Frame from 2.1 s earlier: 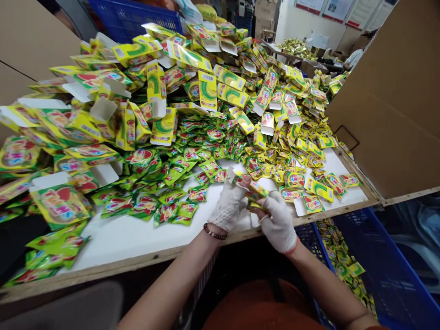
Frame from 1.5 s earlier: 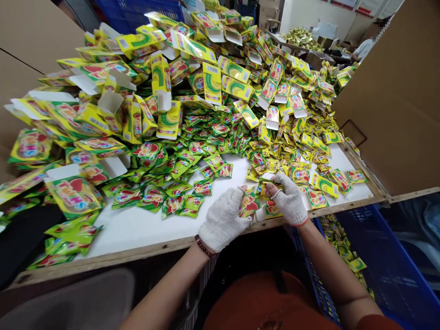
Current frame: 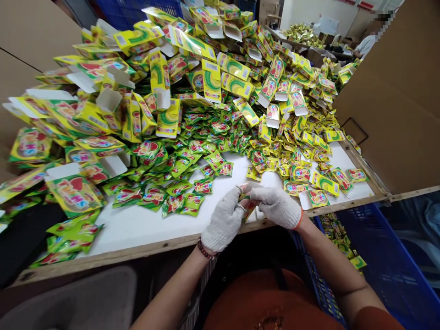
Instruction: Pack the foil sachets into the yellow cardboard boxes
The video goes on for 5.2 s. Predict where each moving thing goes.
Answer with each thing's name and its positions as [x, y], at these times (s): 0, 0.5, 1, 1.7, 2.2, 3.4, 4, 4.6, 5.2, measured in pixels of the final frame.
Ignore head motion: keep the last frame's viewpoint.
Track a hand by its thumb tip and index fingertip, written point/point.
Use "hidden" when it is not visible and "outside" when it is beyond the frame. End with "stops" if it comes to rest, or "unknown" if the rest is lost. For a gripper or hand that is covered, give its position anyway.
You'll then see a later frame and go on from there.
yellow cardboard box: [247, 205] [244, 209] [243, 210] [257, 205] hidden hidden hidden hidden hidden
yellow cardboard box: [300, 172] [300, 172] [300, 172] [300, 172] [300, 172] hidden [274, 175] [262, 197] [259, 198]
bunch of foil sachets: hidden hidden hidden hidden hidden [291, 182] [289, 175] [277, 188] [273, 189]
left hand: [247, 200]/[247, 187] [241, 200]/[238, 198] [239, 197]/[240, 198] [232, 191]/[234, 187] [220, 165]/[214, 158] [259, 187]/[258, 179] [271, 184]/[275, 164] [258, 204]/[260, 188] [255, 204]/[258, 186]
right hand: [255, 200]/[244, 202] [249, 198]/[247, 198] [244, 196]/[242, 197] [276, 188]/[270, 188] [249, 180]/[250, 173] [289, 181]/[288, 174] [288, 171]/[287, 167] [273, 189]/[272, 189] [270, 190]/[279, 198]

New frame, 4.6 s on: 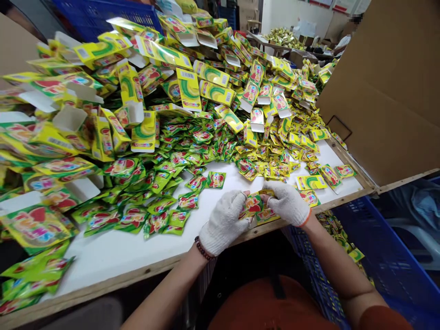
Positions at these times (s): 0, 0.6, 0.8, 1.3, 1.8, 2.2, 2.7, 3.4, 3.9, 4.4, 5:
yellow cardboard box: [252, 205] [247, 208] [245, 208] [236, 212] [234, 220] [231, 222] [230, 224] [406, 257] hidden hidden hidden
bunch of foil sachets: hidden hidden hidden hidden hidden hidden hidden hidden [219, 183] [233, 195] [253, 198]
left hand: [248, 212]/[249, 196] [245, 213]/[245, 194] [244, 212]/[244, 195] [235, 212]/[238, 198] [235, 217]/[234, 203] [229, 211]/[226, 201] [226, 211]/[230, 212] [215, 187]/[218, 183] [222, 181]/[218, 183] [237, 192]/[230, 193] [252, 199]/[246, 196]
right hand: [262, 196]/[262, 196] [258, 198]/[269, 205] [255, 205]/[259, 216] [242, 208]/[240, 211] [245, 207]/[243, 201] [240, 206]/[236, 197] [237, 208]/[234, 210] [310, 175]/[290, 185] [278, 173]/[280, 167] [269, 179]/[271, 180] [253, 200]/[252, 195]

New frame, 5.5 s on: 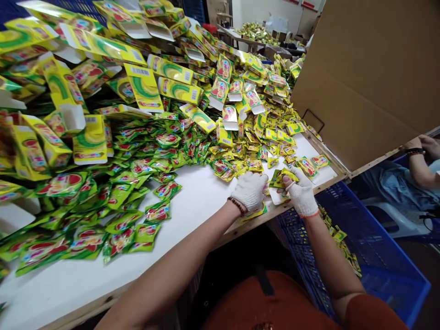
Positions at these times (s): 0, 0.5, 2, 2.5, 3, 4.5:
yellow cardboard box: [240, 185] [223, 183] [230, 202] [229, 198] [228, 203] [207, 224]
bunch of foil sachets: [282, 179] [274, 180] [245, 192] [243, 189] hidden hidden
left hand: [261, 190]/[264, 183] [221, 193]/[219, 180] [225, 208]/[227, 190] [224, 204]/[225, 184] [224, 208]/[225, 188] [212, 222]/[207, 198]
right hand: [281, 175]/[281, 170] [274, 176]/[272, 173] [244, 192]/[241, 190] [243, 190]/[240, 183] [238, 196]/[236, 199] [213, 224]/[215, 231]

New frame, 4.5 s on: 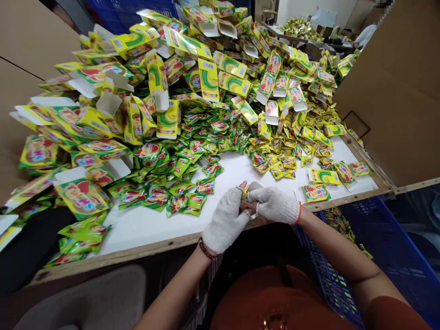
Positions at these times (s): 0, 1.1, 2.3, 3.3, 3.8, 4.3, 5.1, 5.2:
yellow cardboard box: [247, 204] [240, 209] [241, 210] [239, 209] [238, 210] [403, 244] hidden hidden
bunch of foil sachets: hidden hidden hidden hidden hidden [213, 169] [240, 186] [241, 187]
left hand: [248, 204]/[247, 182] [235, 200]/[228, 187] [236, 201]/[238, 204] [234, 206]/[239, 206] [228, 217]/[239, 207] [213, 171]/[210, 173] [245, 182]/[239, 181] [245, 184]/[240, 183]
right hand: [251, 205]/[251, 211] [246, 194]/[243, 185] [245, 202]/[239, 204] [245, 207]/[238, 206] [251, 212]/[235, 207] [319, 168]/[300, 176] [277, 176]/[277, 174] [277, 176]/[278, 168]

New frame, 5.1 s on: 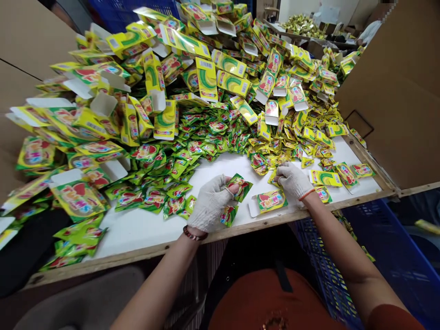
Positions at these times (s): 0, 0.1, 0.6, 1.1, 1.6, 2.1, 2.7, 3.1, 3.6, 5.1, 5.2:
yellow cardboard box: [270, 201] [270, 201] [270, 201] [265, 200] [260, 199] [255, 198] [260, 201] stops
bunch of foil sachets: [237, 189] [238, 190] [247, 196] [267, 203] [304, 196] [290, 195] [276, 195] stops
left hand: [242, 185]/[237, 184] [242, 187]/[238, 186] [248, 194]/[247, 192] [269, 200]/[266, 198] [267, 195]/[275, 191] [247, 203]/[254, 192] [257, 206]/[257, 194] [254, 209]/[260, 193] stops
right hand: [276, 178]/[276, 176] [276, 178]/[277, 170] [280, 180]/[282, 182] [268, 200]/[263, 191] [308, 186]/[307, 189] [292, 183]/[292, 190] [275, 187]/[278, 194] [277, 199]/[275, 192] [279, 192]/[282, 192] [284, 194]/[285, 197] [284, 195]/[284, 197]

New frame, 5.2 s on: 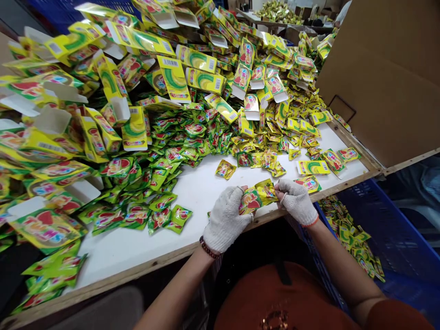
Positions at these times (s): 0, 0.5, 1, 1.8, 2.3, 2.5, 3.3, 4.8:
yellow cardboard box: [250, 201] [251, 202] [252, 201] [250, 201] [248, 205] [246, 207] [243, 210] hidden
left hand: [246, 207]/[246, 190] [245, 209]/[248, 189] [246, 209]/[249, 189] [250, 197]/[243, 190] [244, 200]/[243, 189] [240, 199]/[241, 194] [236, 209]/[239, 203] [243, 224]/[241, 215]
right hand: [272, 191]/[273, 192] [266, 193]/[277, 200] [264, 199]/[261, 203] [259, 192]/[260, 184] [254, 191]/[256, 196] [251, 192]/[248, 181] [250, 203]/[243, 204] [257, 219]/[256, 211]

